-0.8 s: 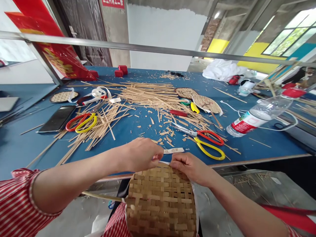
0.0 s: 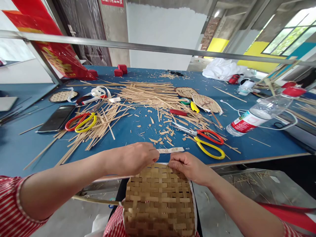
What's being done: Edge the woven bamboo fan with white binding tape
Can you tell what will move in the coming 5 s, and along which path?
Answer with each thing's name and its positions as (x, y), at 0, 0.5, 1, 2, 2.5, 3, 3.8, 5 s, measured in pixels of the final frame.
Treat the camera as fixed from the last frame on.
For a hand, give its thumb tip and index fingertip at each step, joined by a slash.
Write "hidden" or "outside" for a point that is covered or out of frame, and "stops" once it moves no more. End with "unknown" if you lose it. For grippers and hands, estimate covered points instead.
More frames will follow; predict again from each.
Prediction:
white binding tape: (163, 163) (163, 162) (163, 162) (165, 165) (155, 168) (153, 165) (149, 163) (150, 167)
left hand: (153, 161)/(152, 168) (151, 162)/(154, 166) (152, 156)/(153, 161) (150, 164)/(150, 169) (146, 166)/(146, 173) (142, 167)/(146, 169) (136, 161)/(136, 167) (138, 167)/(138, 175)
right hand: (168, 162)/(176, 172) (169, 161)/(176, 171) (168, 162)/(175, 173) (166, 153)/(167, 165) (161, 163)/(167, 172) (159, 159)/(157, 166) (158, 159)/(161, 169) (160, 161)/(163, 173)

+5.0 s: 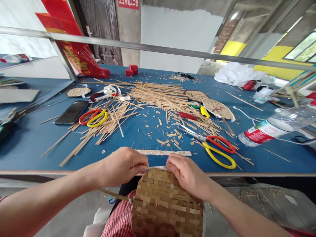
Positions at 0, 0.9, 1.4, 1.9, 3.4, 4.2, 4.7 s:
woven bamboo fan: (167, 203) (171, 203) (172, 204) (172, 203) (153, 186) (161, 189) (161, 190)
white binding tape: (158, 167) (156, 168) (157, 169) (158, 170) (167, 151) (173, 159) (169, 158)
left hand: (147, 166)/(146, 174) (148, 169)/(148, 178) (149, 176)/(148, 183) (150, 179)/(149, 184) unknown
right hand: (168, 163)/(171, 174) (159, 162)/(161, 172) (162, 165)/(163, 174) (160, 165)/(167, 174) (174, 153)/(176, 164) (171, 156)/(172, 160) (164, 152)/(169, 156)

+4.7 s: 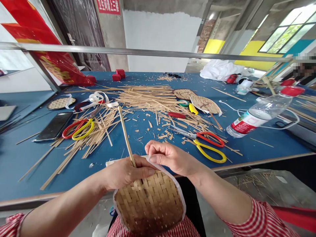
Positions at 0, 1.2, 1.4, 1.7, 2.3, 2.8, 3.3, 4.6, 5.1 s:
woven bamboo fan: (150, 201) (149, 200) (149, 199) (149, 199) (146, 198) (146, 195) (145, 195) (147, 194) (150, 191)
white binding tape: (156, 165) (146, 163) (145, 162) (144, 162) (156, 164) (153, 161) (154, 162) (152, 163) (150, 162)
left hand: (157, 172)/(159, 181) (154, 169)/(156, 158) (153, 168)/(156, 156) (154, 167)/(155, 156) (151, 167)/(154, 155) (151, 162)/(152, 159) (151, 163)/(150, 159) (151, 167)/(150, 167) (143, 174)/(149, 158)
right hand: (150, 158)/(156, 163) (144, 162)/(147, 167) (144, 160)/(146, 165) (143, 160)/(144, 167) (150, 143)/(149, 145) (159, 164)/(155, 165) (158, 165)/(157, 168) (154, 160)/(161, 170) (158, 159)/(162, 170)

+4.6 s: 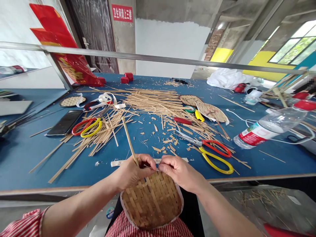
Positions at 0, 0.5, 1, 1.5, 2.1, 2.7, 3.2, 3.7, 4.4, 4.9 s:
woven bamboo fan: (152, 198) (154, 195) (150, 198) (152, 201) (155, 204) (153, 204) stops
white binding tape: (157, 167) (155, 166) (158, 166) (161, 169) (164, 172) (158, 172) (155, 170) (154, 171) (154, 171) (158, 174)
left hand: (156, 171)/(155, 171) (149, 177)/(155, 162) (152, 170)/(152, 172) (155, 173)/(155, 174) (157, 177)/(156, 178) (155, 177)/(154, 177) (155, 176)/(154, 177) (155, 177)/(155, 177) (150, 176)/(153, 177) (155, 178)/(155, 178)
right hand: (160, 164)/(166, 175) (163, 163)/(167, 174) (167, 164)/(172, 176) (167, 165)/(168, 178) (164, 167)/(159, 170) (159, 168)/(160, 172) (160, 167)/(161, 172) (160, 169)/(161, 176) (163, 170)/(154, 170) (163, 170)/(156, 172)

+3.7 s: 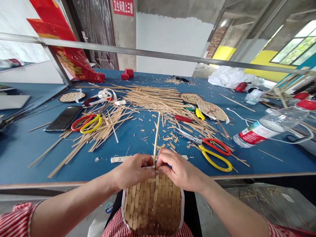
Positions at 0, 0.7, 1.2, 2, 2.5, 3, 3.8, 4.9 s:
white binding tape: (154, 167) (154, 167) (159, 170) (158, 170) (161, 174) (160, 173) (160, 167) (157, 168)
left hand: (155, 173)/(155, 173) (150, 172)/(152, 173) (156, 174)/(155, 175) (154, 175)/(152, 175) (155, 178)/(155, 178) (156, 177)/(162, 173) (154, 169)/(155, 170) (152, 169)/(154, 171)
right hand: (160, 166)/(161, 172) (163, 167)/(154, 166) (163, 166)/(156, 168) (159, 165)/(157, 159) (158, 172)/(154, 168) (157, 171)/(155, 169) (167, 170)/(163, 170) (162, 164)/(162, 174)

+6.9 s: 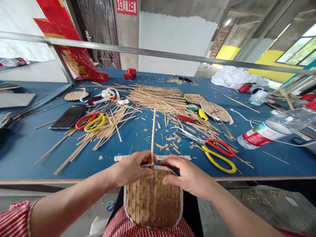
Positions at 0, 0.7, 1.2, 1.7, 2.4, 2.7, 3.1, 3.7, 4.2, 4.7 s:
woven bamboo fan: (153, 197) (154, 195) (152, 195) (162, 163) (169, 124) (165, 120) (162, 119) (158, 114) (156, 112) (153, 109)
white binding tape: (160, 167) (160, 166) (161, 164) (161, 126) (166, 97) (165, 96) (163, 96) (161, 92) (159, 91) (155, 89)
left hand: (152, 173)/(156, 166) (151, 172)/(156, 170) (153, 169)/(157, 166) (154, 135)/(154, 132) (153, 110)/(152, 107) (148, 110)/(146, 108) (147, 110)/(145, 108) (141, 108)/(140, 106) (140, 107)/(139, 105) (137, 106)/(136, 103)
right hand: (162, 177)/(160, 171) (169, 167)/(165, 169) (171, 163)/(173, 173) (171, 127)/(178, 136) (175, 98)/(173, 106) (185, 94)/(176, 100) (178, 98)/(175, 106) (179, 97)/(175, 105) (178, 97)/(174, 107) (173, 100)/(174, 109)

